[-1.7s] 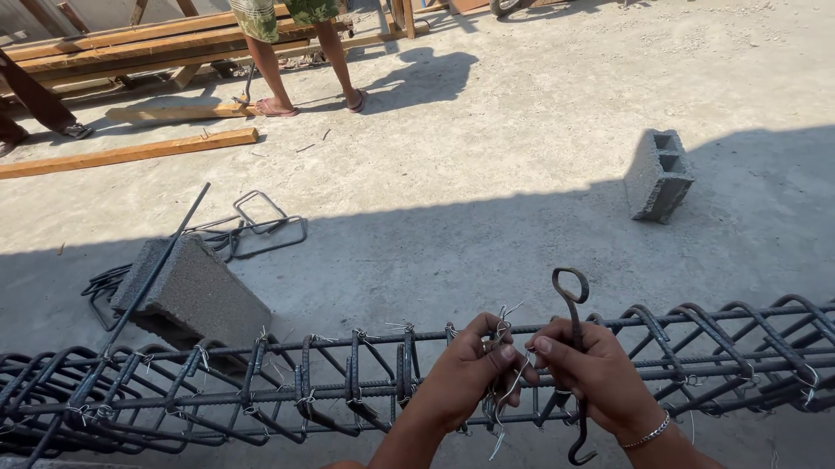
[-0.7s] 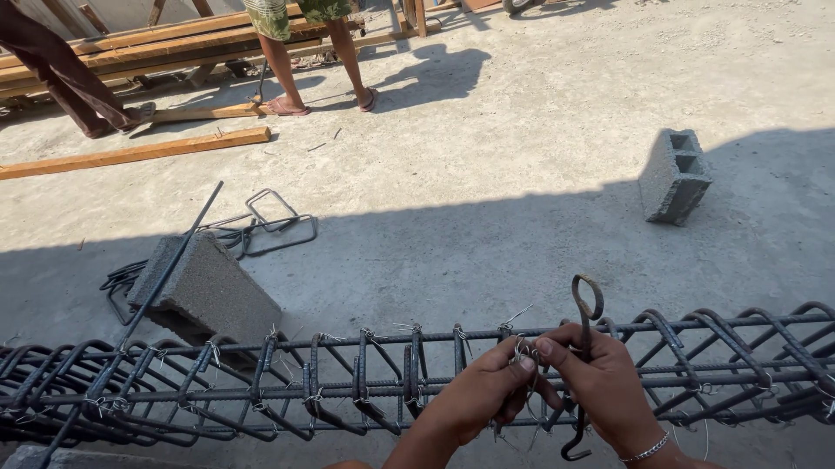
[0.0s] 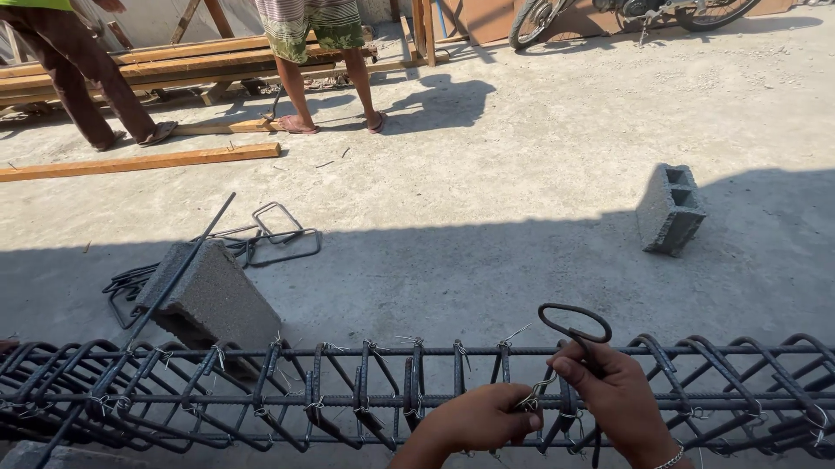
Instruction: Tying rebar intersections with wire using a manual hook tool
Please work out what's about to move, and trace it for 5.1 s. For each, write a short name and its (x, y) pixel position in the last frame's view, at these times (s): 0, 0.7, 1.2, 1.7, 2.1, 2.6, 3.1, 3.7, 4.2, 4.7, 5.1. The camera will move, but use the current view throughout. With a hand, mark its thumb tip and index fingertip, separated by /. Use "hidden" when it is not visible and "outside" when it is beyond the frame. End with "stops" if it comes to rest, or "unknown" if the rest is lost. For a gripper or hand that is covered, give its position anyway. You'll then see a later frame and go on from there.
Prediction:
metal hook tool with loop handle: (595, 378) (600, 374) (587, 386) (577, 385) (587, 378) (584, 377) (578, 373) (616, 363) (607, 365) (605, 370) (594, 381)
bundle of tie wires: (526, 404) (493, 360) (503, 379) (509, 385) (474, 366) (503, 385) (504, 382) (476, 361) (503, 379) (516, 398) (495, 382)
single piece of tie wire: (544, 383) (540, 389) (537, 360) (545, 373) (551, 397) (548, 388) (543, 379) (541, 375) (549, 377) (549, 378) (530, 366)
left hand: (535, 419)/(526, 429) (505, 339)/(526, 358) (531, 377)/(541, 394) (534, 381)/(547, 399) (503, 358)/(520, 375) (532, 397)/(535, 411) (533, 392)/(529, 402) (503, 362)/(519, 367) (533, 380)/(528, 407) (536, 395)/(519, 413) (512, 378)/(490, 398)
right hand: (559, 364)/(555, 367) (579, 342)/(567, 353) (576, 351)/(548, 334) (562, 356)/(547, 359) (575, 349)/(558, 347) (559, 364)/(549, 345) (548, 371)/(545, 365) (585, 345)/(591, 353) (573, 355)/(578, 360) (561, 362)/(573, 361) (556, 360)/(562, 329)

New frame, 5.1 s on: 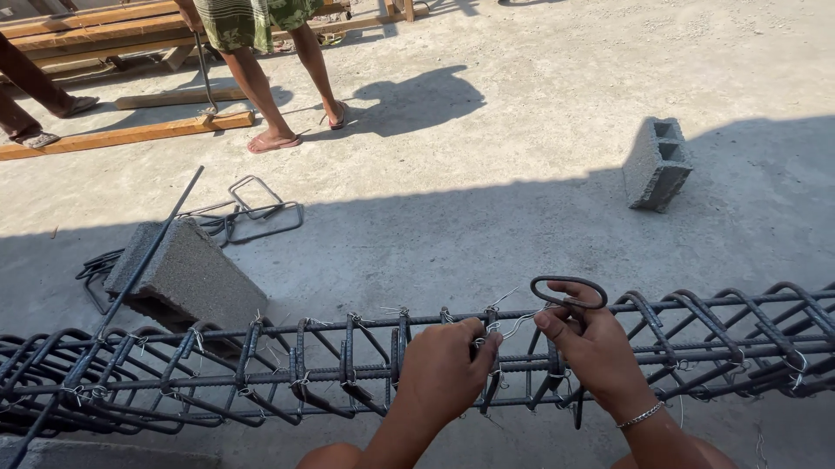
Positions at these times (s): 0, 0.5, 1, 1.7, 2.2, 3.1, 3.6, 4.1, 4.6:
metal hook tool with loop handle: (578, 336) (571, 350) (590, 285) (569, 249) (557, 328) (584, 324) (667, 302) (790, 313) (562, 335)
bundle of tie wires: (479, 343) (393, 288) (388, 277) (383, 278) (387, 275) (401, 284) (407, 288) (422, 291) (462, 305)
single piece of tie wire: (514, 324) (454, 303) hidden hidden hidden hidden hidden hidden (505, 354)
left hand: (496, 338)/(474, 358) (423, 290)/(431, 303) (417, 273)/(397, 299) (411, 273)/(396, 298) (414, 271)/(400, 296) (426, 281)/(421, 295) (434, 284)/(420, 310) (447, 294)/(437, 288) (497, 305)/(497, 304)
right hand: (540, 318)/(546, 287) (550, 333)/(532, 334) (602, 306)/(584, 264) (604, 294)/(582, 242) (593, 364)/(565, 329) (610, 387)/(600, 338) (660, 358)/(673, 311) (767, 337)/(762, 286) (539, 362)/(520, 353)

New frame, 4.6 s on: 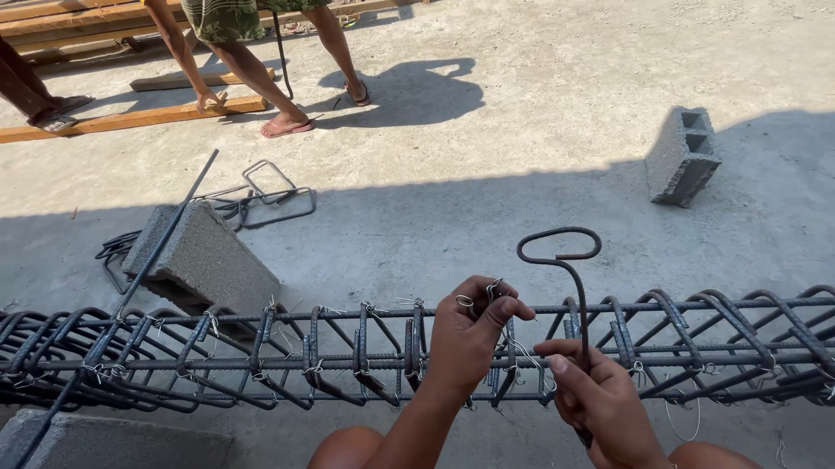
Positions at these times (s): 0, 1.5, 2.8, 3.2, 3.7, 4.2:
metal hook tool with loop handle: (583, 332) (616, 299) (709, 299) (680, 304) (681, 305) (675, 297)
bundle of tie wires: (480, 298) (497, 306) (548, 260) stops
single piece of tie wire: (524, 350) (533, 325) (551, 293) stops
left hand: (517, 300)/(516, 298) (519, 310)/(529, 287) (553, 273)/(547, 266) stops
right hand: (558, 359)/(538, 349) (612, 322)/(597, 307) (735, 302)/(831, 246) (686, 301)/(727, 262) (675, 300)/(725, 270) (699, 316)/(761, 247)

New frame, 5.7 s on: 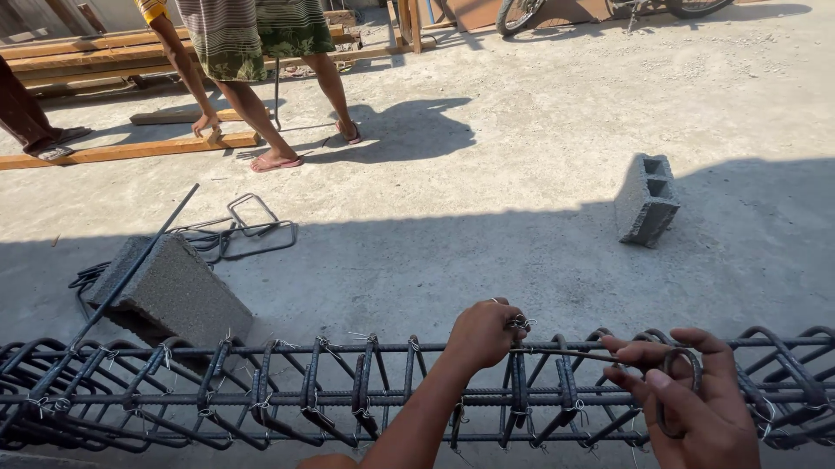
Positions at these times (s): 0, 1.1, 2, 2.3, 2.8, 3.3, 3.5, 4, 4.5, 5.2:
metal hook tool with loop handle: (603, 358) (550, 429) (552, 401) (537, 412) (569, 401) (558, 404) (552, 409) (533, 416) (601, 374) (592, 388)
bundle of tie wires: (515, 322) (521, 330) (522, 326) (538, 321) (488, 314) (513, 336) (516, 337) (512, 332) (517, 319) (517, 315)
single piece of tie wire: (518, 348) (522, 357) (535, 346) (538, 350) (513, 341) (522, 344) (526, 343) stops
left hand: (519, 331)/(520, 331) (514, 341)/(521, 344) (519, 343)/(518, 344) (542, 340)/(547, 339) (484, 328)/(485, 315) (504, 343)/(499, 343) (499, 344)/(498, 343) (510, 340)/(501, 339) (502, 336)/(506, 343) (512, 333)/(512, 335)
right hand: (661, 381)/(676, 333) outside/(552, 468) (555, 465)/(547, 382) outside/(507, 407) outside/(568, 424) (580, 467)/(563, 415) (557, 465)/(559, 397) (510, 451)/(541, 404) (633, 388)/(605, 373) (628, 409)/(602, 389)

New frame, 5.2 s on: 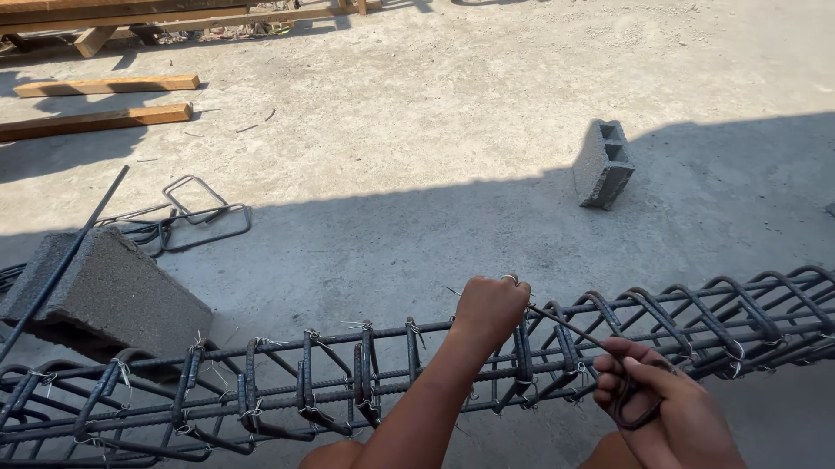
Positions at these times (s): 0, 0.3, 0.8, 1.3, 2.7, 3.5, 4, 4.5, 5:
metal hook tool with loop handle: (598, 344) (579, 359) (606, 308) (591, 259) (596, 278) (569, 282) (571, 286) (578, 293) (586, 300)
bundle of tie wires: (513, 281) (517, 277) (514, 281) (476, 267) (509, 291) (496, 287) (538, 283) (541, 285) (543, 288)
left hand: (509, 299)/(509, 301) (508, 299)/(509, 302) (509, 301)/(510, 302) (493, 274)/(490, 273) (513, 310)/(516, 313) (499, 301)/(516, 278) (547, 305)/(546, 306) (577, 332)/(580, 311) (561, 316)/(557, 311)
right hand: (635, 360)/(607, 344) (603, 376)/(581, 356) (625, 316)/(606, 314) (624, 233)/(623, 239) (621, 274)/(619, 267) (581, 289)/(587, 269) (588, 291)/(555, 256) (565, 316)/(550, 296) (588, 312)/(564, 305)

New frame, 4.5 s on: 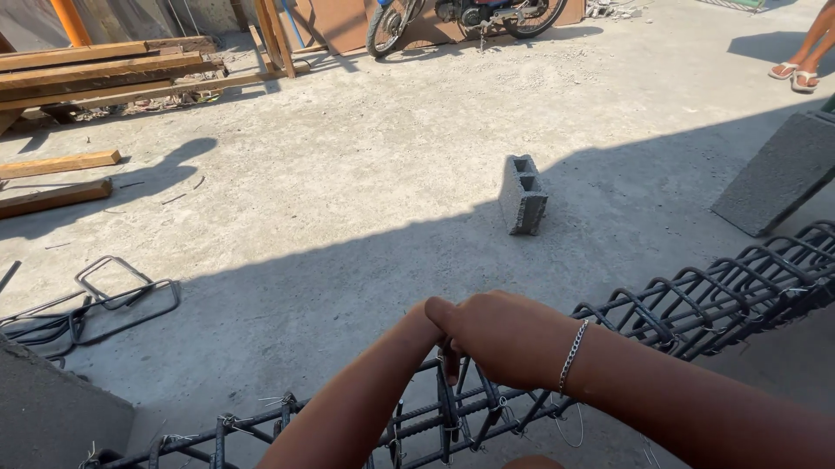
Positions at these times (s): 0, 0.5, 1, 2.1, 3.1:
metal hook tool with loop handle: (477, 326) (485, 332) (493, 337) (499, 338) (491, 329)
bundle of tie wires: (459, 322) (461, 325) (464, 327) (304, 418) (355, 432)
left hand: (497, 363)/(501, 341) (482, 349)/(479, 345) (464, 348)/(459, 347) (328, 423)/(346, 411) (362, 441)/(372, 426)
right hand: (458, 352)/(445, 335) (478, 345)/(456, 341) (539, 356)/(531, 353) (519, 330)/(504, 311) (528, 312)/(526, 309)

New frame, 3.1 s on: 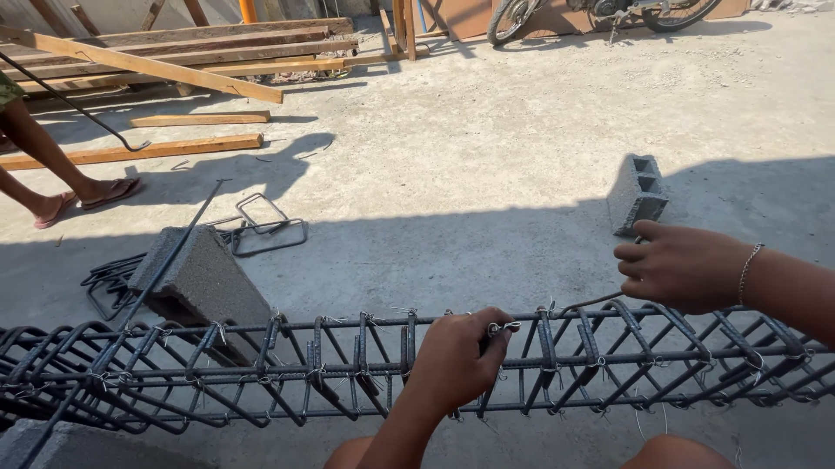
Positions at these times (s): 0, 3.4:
right hand: (654, 287)/(652, 283) (562, 302)/(561, 302)

